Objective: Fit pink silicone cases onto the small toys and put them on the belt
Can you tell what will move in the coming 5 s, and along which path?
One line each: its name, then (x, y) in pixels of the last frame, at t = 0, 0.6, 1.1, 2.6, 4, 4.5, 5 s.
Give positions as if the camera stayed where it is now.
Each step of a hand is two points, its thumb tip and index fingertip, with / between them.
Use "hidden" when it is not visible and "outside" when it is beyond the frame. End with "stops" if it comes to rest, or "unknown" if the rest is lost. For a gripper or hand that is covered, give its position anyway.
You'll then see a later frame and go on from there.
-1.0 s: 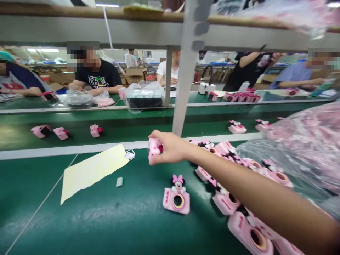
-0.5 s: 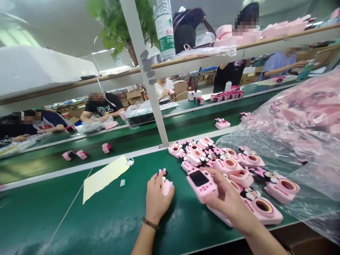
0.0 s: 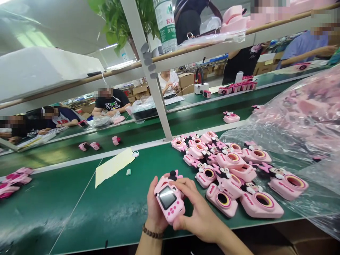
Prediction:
pink toy camera: (170, 202) (174, 200) (169, 198) (175, 191) (179, 180) (180, 189) (195, 126)
pink silicone Minnie case: (164, 186) (169, 189) (172, 191) (175, 187) (179, 176) (180, 185) (194, 125)
left hand: (161, 176)/(170, 176) (161, 180)/(171, 185) (158, 179)/(166, 178) (179, 199)/(170, 181) (183, 186)/(175, 170) (179, 199)/(178, 174) (185, 163)/(180, 150)
right hand: (170, 228)/(169, 183) (181, 222)/(171, 184) (183, 206)/(180, 176) (182, 199)/(181, 192) (185, 180)/(186, 174) (182, 204)/(177, 174) (187, 123)/(185, 128)

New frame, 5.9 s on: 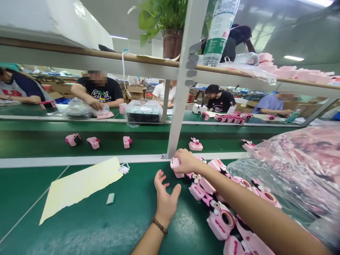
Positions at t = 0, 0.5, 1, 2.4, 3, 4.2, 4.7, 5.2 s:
pink toy camera: (127, 142) (127, 142) (128, 141) (180, 220) (184, 224) (196, 250) outside outside
pink silicone Minnie case: (176, 166) (172, 180) (173, 186) (170, 214) (175, 218) (191, 235) outside outside
left hand: (176, 182)/(162, 171) (176, 191)/(168, 175) (177, 192)/(170, 180) (175, 239)/(185, 208) (180, 242)/(184, 209) (193, 249)/(181, 219) outside/(202, 237) outside/(226, 240)
right hand: (175, 172)/(174, 162) (180, 184)/(177, 176) (127, 150)/(125, 140) (184, 236)/(180, 218) (188, 233)/(180, 211) (202, 242)/(197, 230) outside/(210, 243) (226, 236)/(206, 246)

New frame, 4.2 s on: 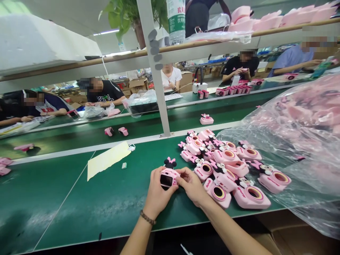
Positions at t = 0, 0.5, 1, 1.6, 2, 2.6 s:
pink toy camera: (169, 179) (179, 189) (178, 177) (180, 120) (182, 119) (184, 119)
pink silicone Minnie case: (169, 175) (180, 184) (180, 175) (181, 120) (183, 119) (197, 119)
left hand: (174, 184)/(166, 169) (188, 206)/(174, 174) (193, 190)/(182, 169) (199, 184)/(201, 179) unknown
right hand: (175, 177)/(177, 174) (190, 182)/(181, 178) (189, 171)/(178, 179) (176, 123)/(183, 120) (177, 124)/(186, 117) (181, 163)/(170, 143)

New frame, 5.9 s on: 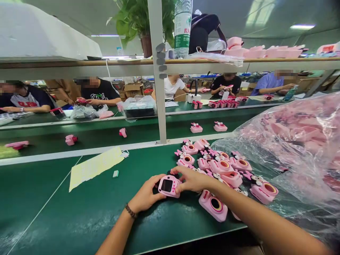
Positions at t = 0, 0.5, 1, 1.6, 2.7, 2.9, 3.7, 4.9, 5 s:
pink toy camera: (169, 186) (165, 188) (169, 185) (172, 184) (181, 147) (179, 125) (186, 129) stops
pink silicone Minnie case: (165, 184) (167, 182) (169, 181) (172, 180) (181, 146) (178, 124) (186, 128) stops
pink toy camera: (123, 132) (123, 132) (123, 132) (123, 132) (123, 132) (123, 132) (123, 132) (132, 129) (131, 133)
pink silicone Minnie case: (186, 161) (186, 161) (186, 161) (186, 161) (186, 161) (186, 161) hidden hidden (165, 181)
left hand: (169, 194)/(169, 176) (172, 201)/(164, 177) (171, 192)/(167, 175) (169, 191)/(169, 174) (170, 186)/(163, 170) (164, 180)/(163, 176) (165, 182)/(165, 176) unknown
right hand: (176, 194)/(170, 174) (171, 195)/(175, 187) (175, 188)/(177, 181) (181, 185)/(183, 176) (177, 143)/(184, 141) (175, 127)/(183, 123) (181, 164)/(178, 162) (136, 138)/(139, 131) (135, 142)/(140, 135)

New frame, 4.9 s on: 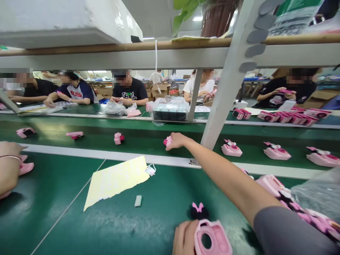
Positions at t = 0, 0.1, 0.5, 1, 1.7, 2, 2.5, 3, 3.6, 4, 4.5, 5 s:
pink toy camera: (168, 142) (171, 152) (228, 230) (238, 237) (229, 218) hidden outside outside outside outside outside outside
pink silicone Minnie case: hidden (210, 240) outside outside outside outside outside outside outside outside (225, 253) outside
right hand: (167, 151)/(171, 141) (169, 159)/(173, 148) (206, 211)/(216, 198) (240, 220)/(211, 190) (218, 210)/(206, 182) outside outside outside/(228, 232) outside outside outside/(232, 241) outside

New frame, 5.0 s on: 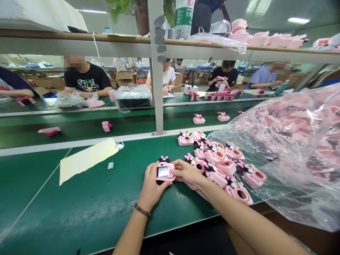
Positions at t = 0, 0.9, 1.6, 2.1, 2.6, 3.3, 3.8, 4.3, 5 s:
pink toy camera: (165, 171) (164, 172) (169, 176) (180, 130) (175, 121) (181, 121) stops
pink silicone Minnie case: (165, 169) (164, 168) (169, 174) (179, 129) (175, 120) (181, 121) stops
pink silicone Minnie case: (185, 140) (185, 140) (185, 140) (185, 140) (185, 140) (164, 168) (171, 171) (169, 171) (166, 171)
pink toy camera: (107, 126) (107, 126) (107, 126) (107, 126) (107, 126) (107, 126) (111, 120) (112, 115) (140, 143)
left hand: (169, 180)/(160, 163) (168, 178)/(161, 163) (172, 183)/(165, 168) (165, 177)/(162, 167) (162, 174)/(161, 168) (158, 178)/(153, 165) (158, 176)/(159, 171) unknown
right hand: (171, 170)/(171, 166) (169, 181)/(167, 164) (174, 168)/(169, 165) (176, 136)/(178, 132) (171, 124)/(177, 118) (173, 172)/(155, 157) (124, 133)/(116, 121) (137, 142)/(131, 130) (178, 179)/(165, 167)

